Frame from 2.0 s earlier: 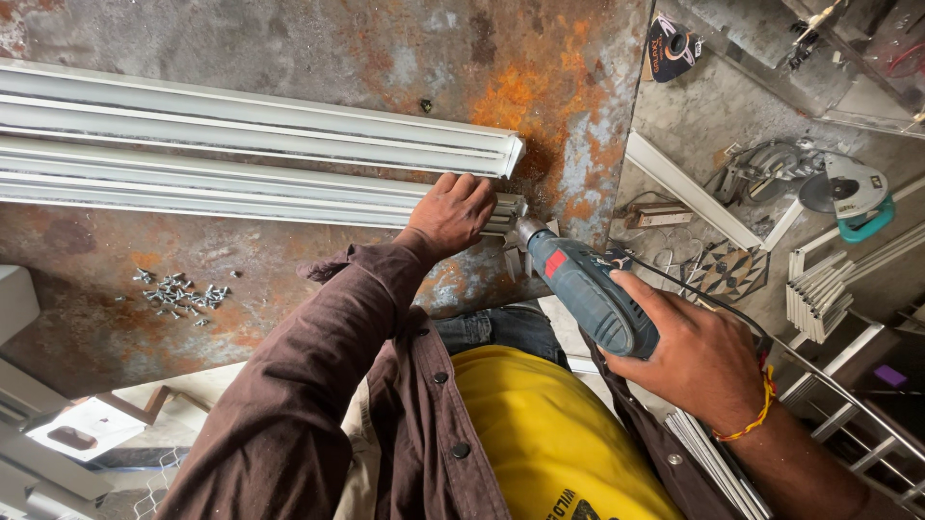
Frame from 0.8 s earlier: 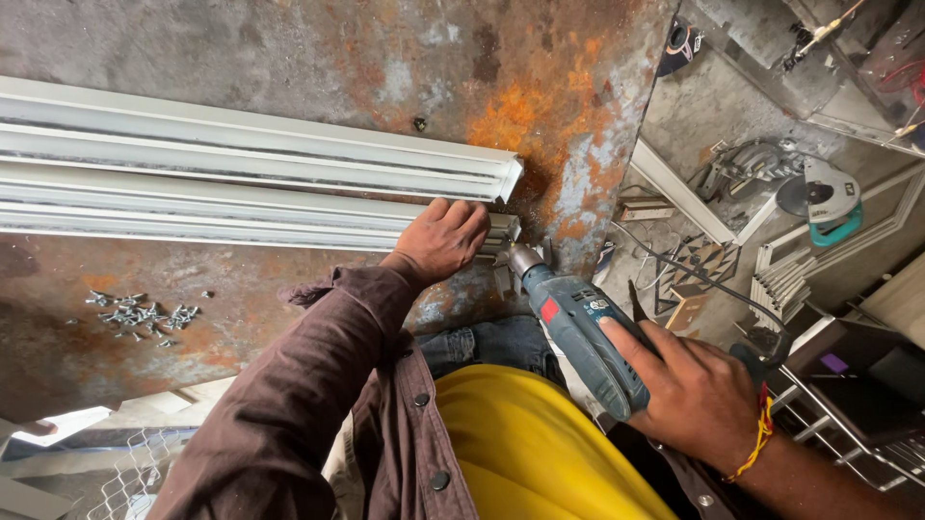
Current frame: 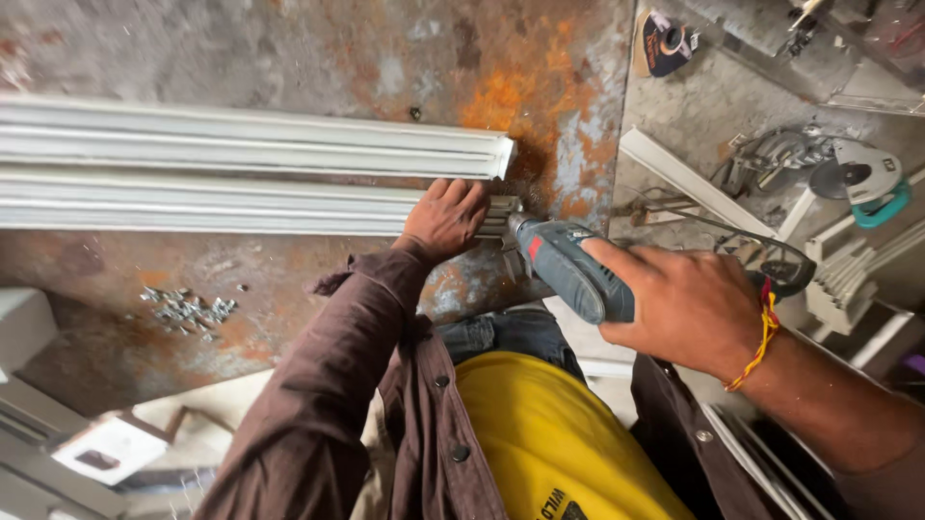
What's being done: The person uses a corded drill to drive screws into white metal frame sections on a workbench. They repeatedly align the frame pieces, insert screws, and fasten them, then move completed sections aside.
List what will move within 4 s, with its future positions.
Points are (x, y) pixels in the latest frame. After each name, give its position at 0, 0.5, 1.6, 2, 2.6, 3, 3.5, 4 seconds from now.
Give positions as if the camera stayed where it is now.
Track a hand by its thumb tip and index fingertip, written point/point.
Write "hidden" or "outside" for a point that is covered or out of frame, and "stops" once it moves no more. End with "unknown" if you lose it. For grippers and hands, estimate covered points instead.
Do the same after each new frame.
blue-grey corded drill: (574, 269) (648, 390) (623, 411) (620, 402) (626, 413) (641, 407) (650, 366) (612, 333)
white metal frame section with protruding connector: (238, 142) (238, 142) (238, 142) (238, 142) (238, 142) (238, 142) (161, 147) (209, 134)
white grooved metal frame section: (238, 205) (217, 210) stops
small metal screw: hidden hidden (530, 332) (543, 343) (539, 357) (564, 329) (588, 250) (542, 208)
left hand: (478, 222)/(478, 203) (433, 233)/(432, 234) (514, 339)/(512, 342) (522, 352)/(522, 354) (529, 351)/(530, 346) (536, 333)/(531, 298) (471, 181)/(528, 124) (480, 176)/(516, 145)
right hand: (604, 338)/(584, 243) (650, 444)/(681, 381) (631, 456)/(656, 400) (629, 447)/(653, 394) (635, 456)/(657, 400) (645, 459)/(662, 401) (650, 428)/(680, 370) (614, 396)/(649, 337)

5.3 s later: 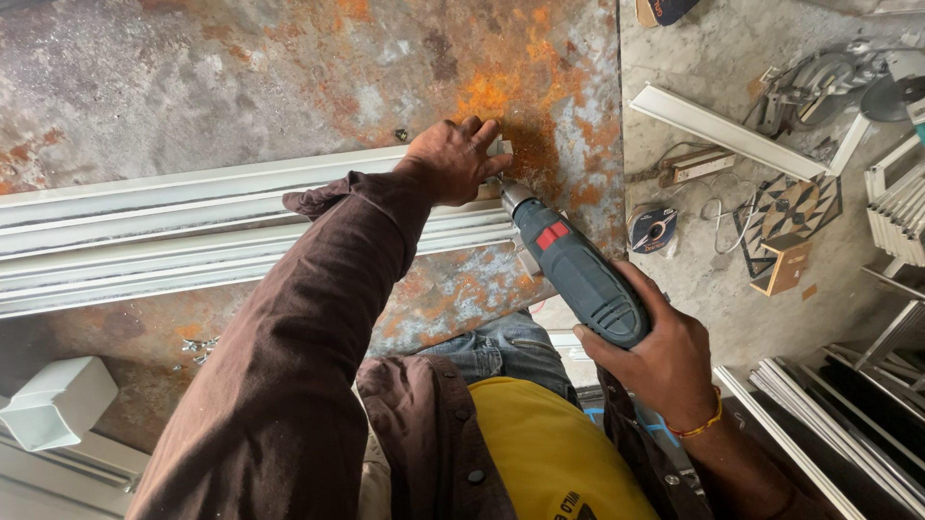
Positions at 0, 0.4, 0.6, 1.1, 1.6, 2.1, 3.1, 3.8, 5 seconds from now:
blue-grey corded drill: (577, 269) (567, 270) (553, 276) (544, 279) (541, 271) (561, 291) (600, 237) (646, 312) (619, 391)
white metal frame section with protruding connector: (231, 198) (223, 189) (224, 179) (209, 186) (215, 187) (217, 182) (205, 174) (130, 245) (148, 196)
left hand: (483, 172)/(510, 158) (492, 178)/(513, 163) (494, 186)/(512, 169) (490, 183)/(503, 171) (486, 180)/(503, 169) (480, 183)/(507, 137) (486, 163)/(462, 94) (436, 209)/(403, 156) (325, 311)/(320, 309)
right hand: (581, 332)/(618, 260) (580, 338)/(603, 249) (569, 360)/(582, 259) (571, 347)/(565, 266) (552, 355)/(557, 261) (589, 362)/(577, 268) (602, 280)/(594, 253) (658, 364)/(650, 326) (646, 458)/(643, 389)

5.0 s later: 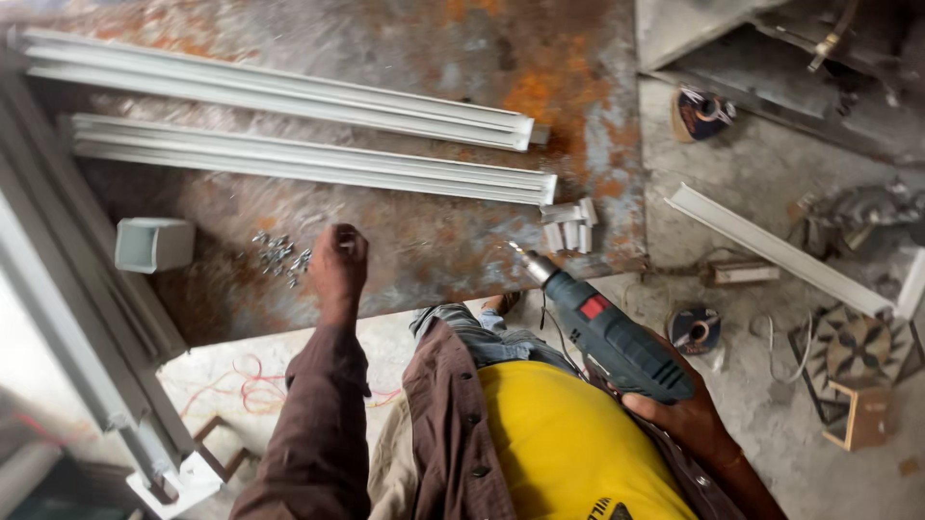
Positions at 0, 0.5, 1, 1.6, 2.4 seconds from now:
blue-grey corded drill: (610, 334) (647, 367) (627, 341) (632, 264) (590, 173)
white metal frame section with protruding connector: (282, 94) (282, 94) (282, 94) (312, 107) (324, 128)
small metal screw: (347, 243) (520, 269) (523, 247) (567, 154) (519, 119)
left hand: (366, 236)/(362, 233) (507, 265)/(516, 263) (515, 236)/(524, 246) (466, 137)/(481, 113) (504, 180)/(507, 136)
right hand: (632, 398)/(633, 340) (679, 441)/(667, 357) (652, 409)/(654, 334) (629, 320)/(650, 272) (599, 213)/(621, 163)

